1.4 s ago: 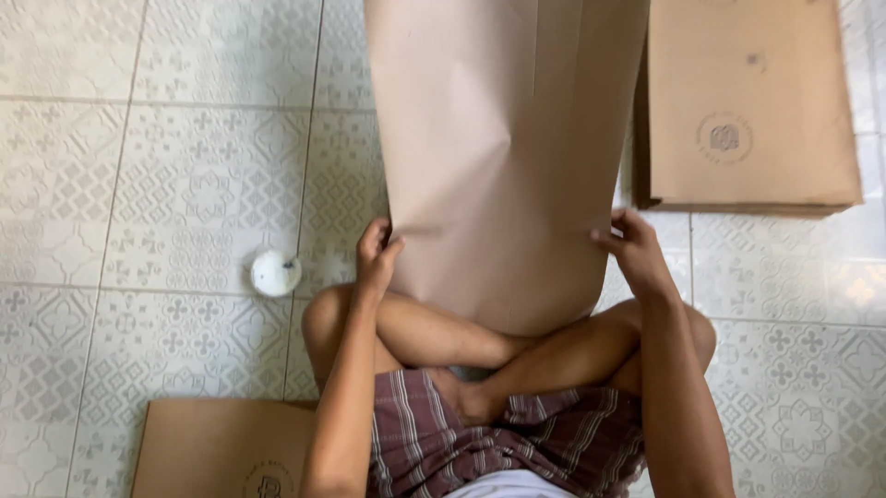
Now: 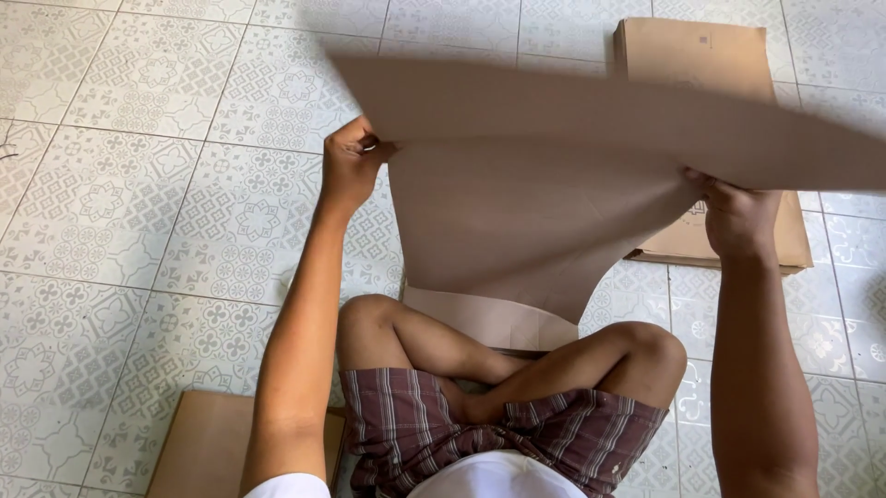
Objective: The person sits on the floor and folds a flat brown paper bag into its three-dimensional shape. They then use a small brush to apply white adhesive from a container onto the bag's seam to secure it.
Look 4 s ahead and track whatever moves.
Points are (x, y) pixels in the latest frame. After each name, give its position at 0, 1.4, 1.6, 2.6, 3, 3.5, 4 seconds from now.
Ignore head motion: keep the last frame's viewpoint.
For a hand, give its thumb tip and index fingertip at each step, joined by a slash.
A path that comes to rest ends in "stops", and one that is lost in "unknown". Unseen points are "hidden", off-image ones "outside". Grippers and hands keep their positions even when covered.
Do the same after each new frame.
brown paper bag sheet with logo: (533, 159) (543, 221) (530, 237) (559, 258) (569, 273) (548, 254) (546, 259)
left hand: (403, 141)/(392, 146) (403, 169)/(406, 165) (417, 181)/(418, 176) (455, 213)/(460, 199) (468, 211)/(470, 211) (464, 201)/(473, 193) (511, 206)/(510, 201)
right hand: (684, 171)/(711, 167) (687, 209)/(683, 196) (604, 245)/(629, 189) (534, 225)/(520, 209) (488, 221)/(485, 213) (539, 205)/(534, 202) (573, 209)/(569, 206)

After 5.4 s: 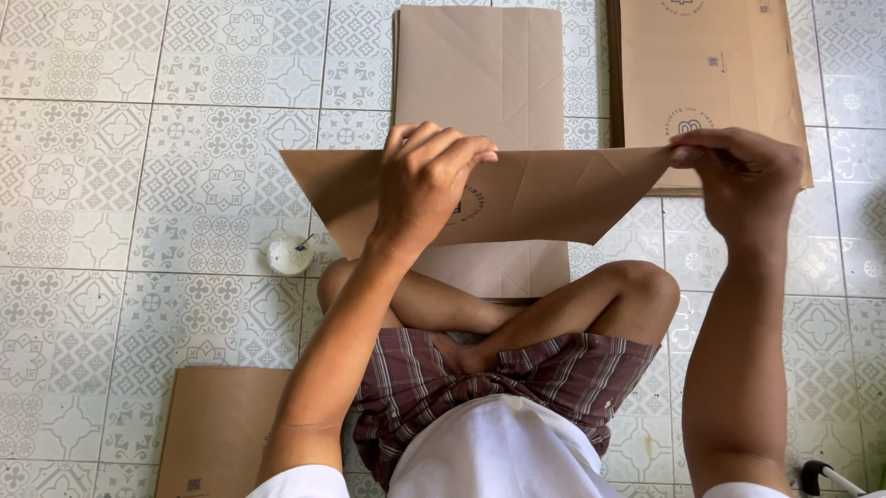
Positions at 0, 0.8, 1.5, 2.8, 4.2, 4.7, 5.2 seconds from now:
brown paper bag sheet with logo: (498, 194) (512, 173) (506, 159) (487, 110) (485, 182) stops
left hand: (488, 146)/(485, 155) (390, 153)/(390, 148) (338, 121)/(334, 110) (360, 97)/(343, 71) (377, 213)/(389, 200) (383, 202)/(365, 188) (407, 219)/(404, 193)
right hand: (681, 140)/(679, 141) (566, 144)/(568, 146) (676, 123)/(688, 117) (595, 166)/(596, 175) (578, 218)/(567, 197) (570, 203)/(574, 214) (570, 201)/(609, 164)

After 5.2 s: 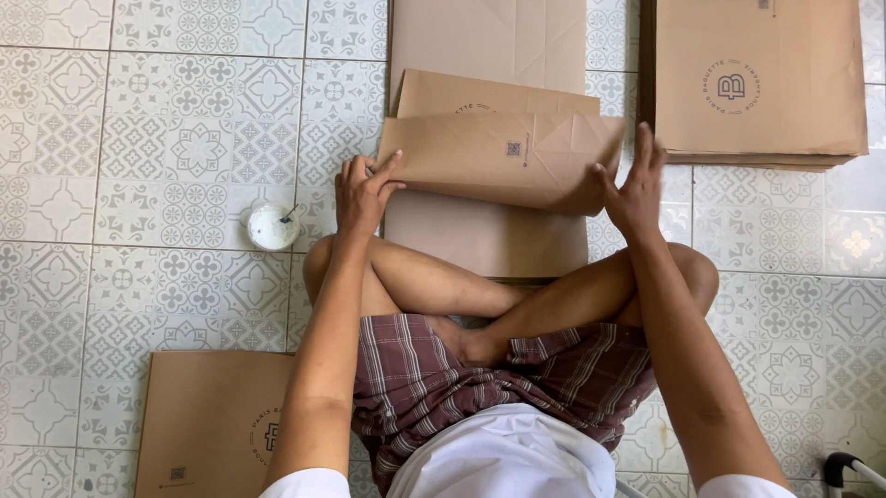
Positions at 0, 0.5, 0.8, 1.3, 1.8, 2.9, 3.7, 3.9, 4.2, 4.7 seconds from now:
brown paper bag sheet with logo: (498, 144) (500, 144) (501, 147) (502, 146) (501, 139) (494, 137) (496, 132) (490, 130) (489, 136) (476, 130)
left hand: (403, 184)/(399, 154) (419, 204)/(415, 178) (432, 229)/(435, 181) (429, 212)/(438, 200) (426, 203)/(435, 196) (420, 202)/(428, 198) (465, 198)/(468, 201) stops
right hand: (594, 164)/(646, 118) (530, 198)/(520, 172) (516, 218)/(510, 177) (520, 213)/(513, 191) (522, 199)/(519, 182) (531, 201)/(524, 198) (517, 202)/(514, 205) (487, 222)/(499, 223) (469, 201)/(467, 213) (546, 188)/(545, 193)

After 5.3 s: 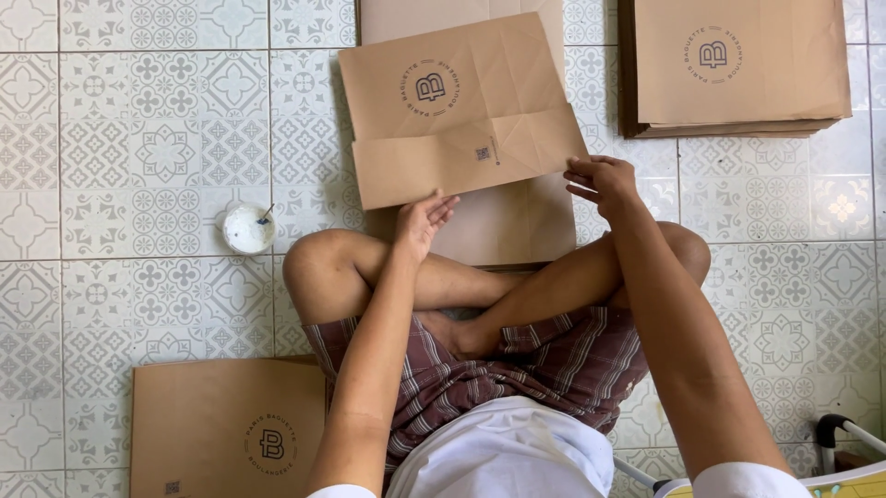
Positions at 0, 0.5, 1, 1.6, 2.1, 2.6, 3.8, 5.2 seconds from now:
brown paper bag sheet with logo: (460, 112) (469, 91) (471, 96) (468, 98) (460, 102) (463, 102) (454, 137) (454, 137)
small white glue cup: (248, 228) (248, 228) (248, 228) (248, 228) (248, 228) (248, 228) (248, 228) (315, 208)
small glue brush: (266, 214) (266, 214) (266, 214) (266, 214) (266, 214) (266, 214) (266, 214) (328, 190)
left hand: (443, 191)/(446, 193) (372, 165)/(371, 167) (389, 185)/(380, 158) (437, 200)/(426, 169) (399, 192)/(398, 172) (369, 155)/(364, 167) (302, 223)/(301, 211) (295, 243)/(261, 212)
right hand: (571, 159)/(577, 162) (572, 159)/(573, 165) (525, 178)/(517, 157) (468, 223)/(467, 176) (582, 173)/(595, 172) (559, 141)/(571, 155) (536, 188)/(553, 189) (335, 186)/(333, 181)

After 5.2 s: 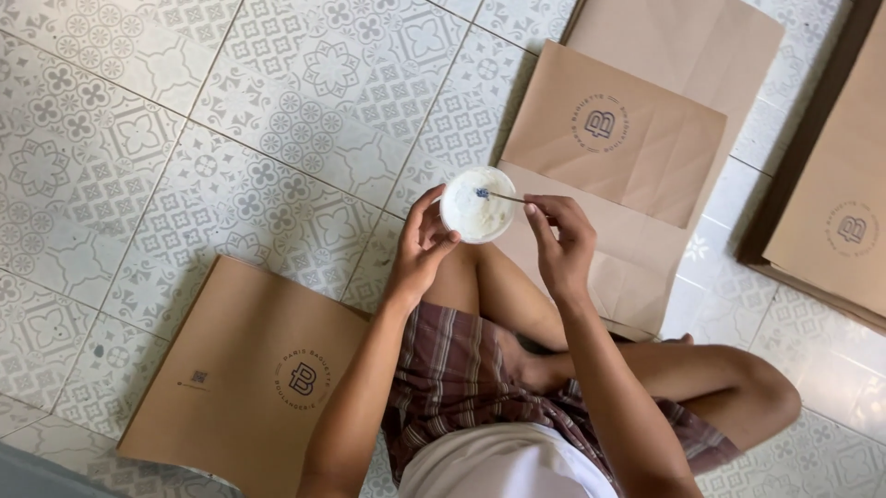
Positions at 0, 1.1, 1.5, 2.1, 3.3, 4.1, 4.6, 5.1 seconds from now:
small white glue cup: (479, 205) (613, 366) (631, 373) (651, 312) (673, 287) (643, 271) (637, 270) (620, 264)
small glue brush: (504, 196) (613, 402) (623, 394) (668, 338) (689, 299) (665, 281) (651, 270) (635, 263)
left hand: (460, 233)/(437, 187) (588, 424)/(575, 345) (608, 430)/(596, 346) (628, 367)/(617, 286) (653, 337)/(643, 260) (625, 319)/(606, 245) (616, 316)/(601, 243) (600, 308)/(586, 238)
right hand: (530, 204)/(529, 198) (653, 452)/(655, 456) (650, 449)/(654, 455) (716, 389)/(720, 382) (728, 329)/(737, 324) (722, 307)/(724, 305) (684, 295)/(690, 298) (674, 291)/(677, 287)

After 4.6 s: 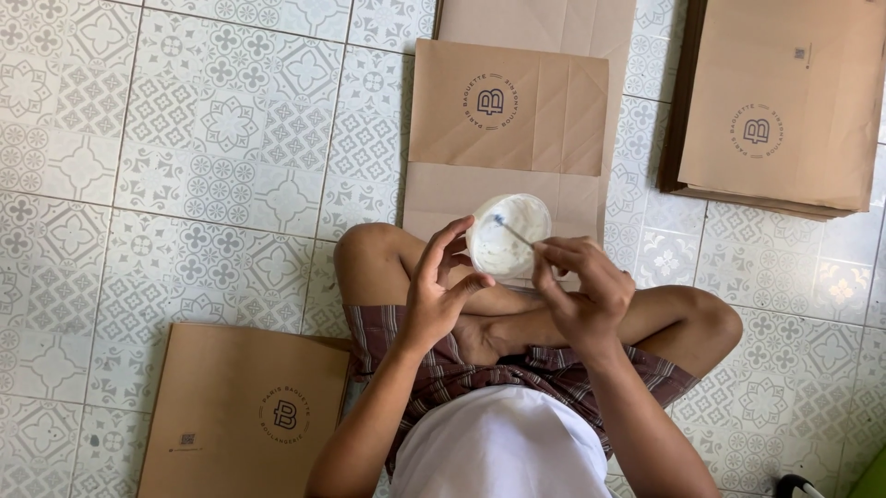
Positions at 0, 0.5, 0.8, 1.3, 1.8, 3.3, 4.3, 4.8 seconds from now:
brown paper bag sheet with logo: (505, 160) (505, 160) (505, 160) (505, 160) (505, 160) (508, 247) (473, 298) (473, 296)
small white glue cup: (508, 237) (496, 234) (497, 235) (408, 196) (302, 218) stops
small glue brush: (516, 234) (510, 230) (487, 244) (532, 228) (557, 243) (598, 298) (439, 326) (405, 338)
left hand: (496, 283)/(466, 222) (485, 279)/(457, 221) (483, 278)/(455, 219) (392, 222)/(368, 183) (291, 232)/(269, 220) (435, 294)/(402, 246) (378, 297)/(371, 280) (378, 300)/(375, 282)
right hand: (535, 250)/(537, 252) (538, 247)/(538, 243) (509, 251)/(506, 251) (563, 235)/(560, 227) (580, 252)/(581, 250) (620, 317)/(616, 311) (460, 338)/(459, 335) (426, 346)/(424, 340)

